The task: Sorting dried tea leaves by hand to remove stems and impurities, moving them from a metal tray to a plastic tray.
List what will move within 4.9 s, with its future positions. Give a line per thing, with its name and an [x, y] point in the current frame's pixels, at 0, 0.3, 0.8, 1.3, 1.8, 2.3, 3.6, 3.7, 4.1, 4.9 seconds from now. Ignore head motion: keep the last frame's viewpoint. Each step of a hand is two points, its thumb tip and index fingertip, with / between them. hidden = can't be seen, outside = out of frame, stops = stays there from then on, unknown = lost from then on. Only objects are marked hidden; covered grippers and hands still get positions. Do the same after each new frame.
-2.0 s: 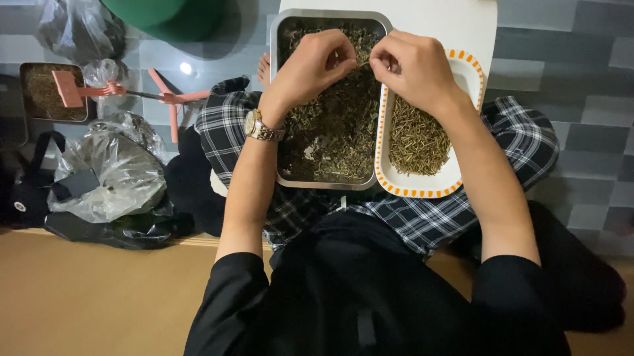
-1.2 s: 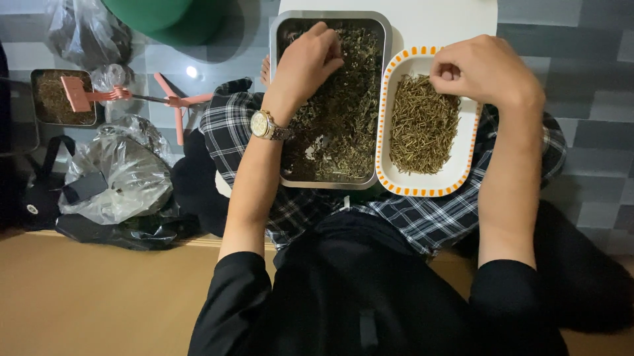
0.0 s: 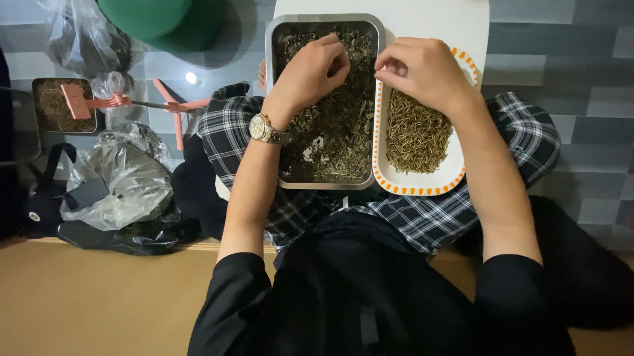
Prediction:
left hand: [344, 70]/[341, 68] [352, 82]/[349, 77] [342, 69]/[333, 66] [345, 70]/[342, 64] [345, 62]/[343, 58] [348, 67]/[346, 61] [362, 73]/[359, 69] [356, 71]/[354, 68] [335, 75]/[325, 75] [337, 65]/[333, 63]
right hand: [382, 75]/[380, 67] [366, 75]/[367, 73] [414, 67]/[414, 73] [411, 71]/[422, 75] [406, 75]/[415, 74] [392, 73]/[393, 66] [372, 73]/[370, 69] [373, 70]/[370, 67] [376, 72]/[376, 69] [371, 79]/[379, 74]

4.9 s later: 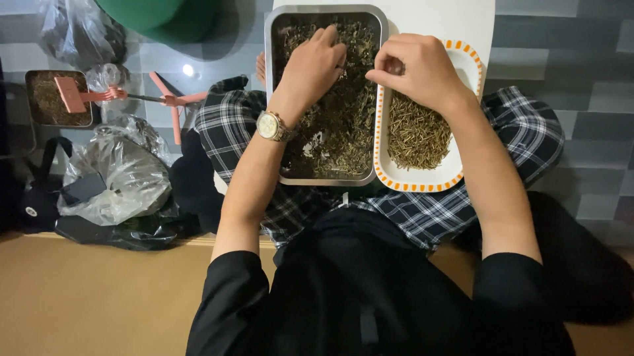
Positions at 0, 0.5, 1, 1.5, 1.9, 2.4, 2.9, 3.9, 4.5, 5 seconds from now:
left hand: [336, 60]/[333, 58] [343, 67]/[341, 62] [355, 72]/[350, 70] [335, 70]/[335, 66] [341, 80]/[337, 75] [342, 66]/[333, 72] [340, 78]/[336, 74] [349, 65]/[346, 62] [357, 67]/[357, 64] [357, 67]/[358, 61]
right hand: [372, 74]/[380, 69] [373, 73]/[375, 66] [367, 68]/[367, 65] [388, 60]/[385, 62] [419, 64]/[422, 68] [412, 63]/[416, 65] [410, 62]/[414, 64] [379, 68]/[377, 60] [365, 67]/[367, 63] [370, 65]/[370, 61]

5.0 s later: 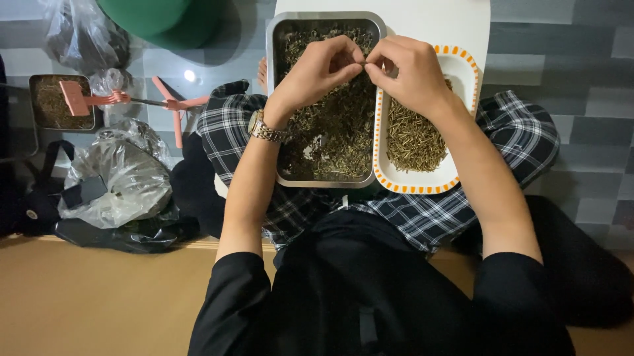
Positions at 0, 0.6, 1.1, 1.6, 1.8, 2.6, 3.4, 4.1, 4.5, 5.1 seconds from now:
left hand: [358, 70]/[359, 64] [356, 66]/[357, 63] [357, 70]/[357, 68] [355, 64]/[355, 63] [358, 67]/[358, 65] [346, 44]/[346, 48] [327, 84]/[332, 55] [330, 64]/[324, 40] [325, 87]/[326, 43] [334, 52]/[333, 42]
right hand: [370, 67]/[371, 64] [372, 67]/[370, 62] [373, 67]/[373, 62] [415, 75]/[414, 69] [387, 76]/[388, 64] [397, 69]/[397, 70] [417, 74]/[418, 64] stops

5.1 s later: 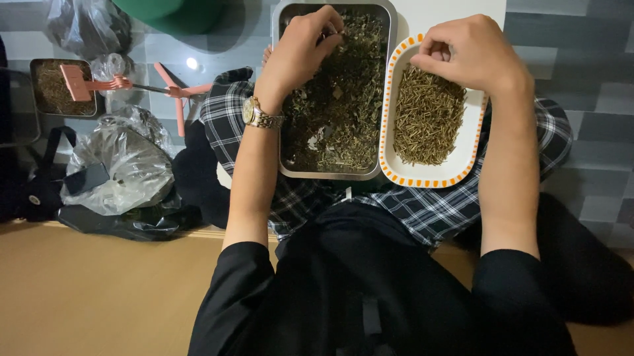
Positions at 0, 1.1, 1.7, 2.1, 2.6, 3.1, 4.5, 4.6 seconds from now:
left hand: [339, 41]/[339, 30] [321, 40]/[317, 33] [308, 38]/[311, 29] [317, 45]/[311, 40] [314, 61]/[311, 60] [317, 56]/[316, 57] [321, 49]/[322, 48] [320, 48]/[322, 47]

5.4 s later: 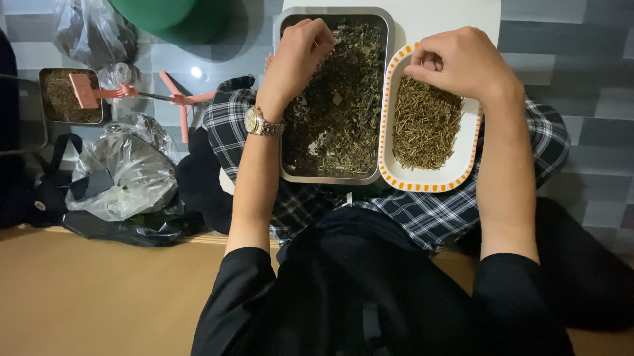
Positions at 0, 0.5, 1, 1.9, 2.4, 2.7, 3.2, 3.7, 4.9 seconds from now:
left hand: [331, 48]/[330, 44] [364, 64]/[361, 57] [368, 69]/[364, 62] [369, 70]/[367, 62] [370, 73]/[370, 61] [340, 44]/[330, 22] [319, 34]/[313, 28] [327, 36]/[323, 31] [349, 58]/[349, 42]
right hand: [412, 72]/[417, 65] [378, 77]/[382, 60] [367, 71]/[374, 61] [378, 62]/[379, 59] [381, 62]/[381, 61] [397, 54]/[398, 56] [433, 72]/[434, 60] [425, 68]/[427, 53] [394, 64]/[392, 57]

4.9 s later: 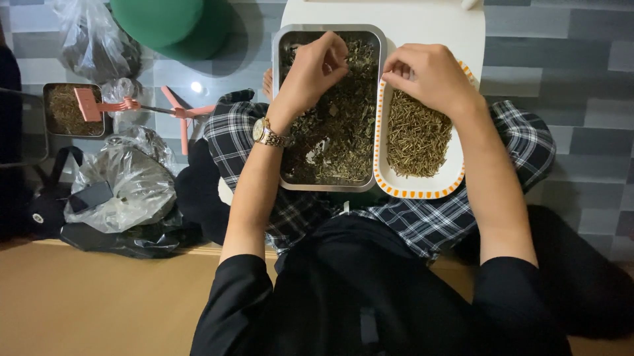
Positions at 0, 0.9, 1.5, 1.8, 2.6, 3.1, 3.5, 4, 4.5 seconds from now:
left hand: [346, 72]/[345, 57] [338, 58]/[338, 46] [349, 84]/[356, 63] [344, 78]/[348, 68] [358, 139]/[374, 69] [348, 102]/[357, 76] [347, 71]/[344, 64] [361, 107]/[362, 85] [347, 71]/[344, 65]
right hand: [388, 78]/[387, 71] [395, 78]/[392, 79] [418, 75]/[418, 77] [419, 74]/[416, 73] [415, 77]/[416, 68] [412, 76]/[415, 70] stops

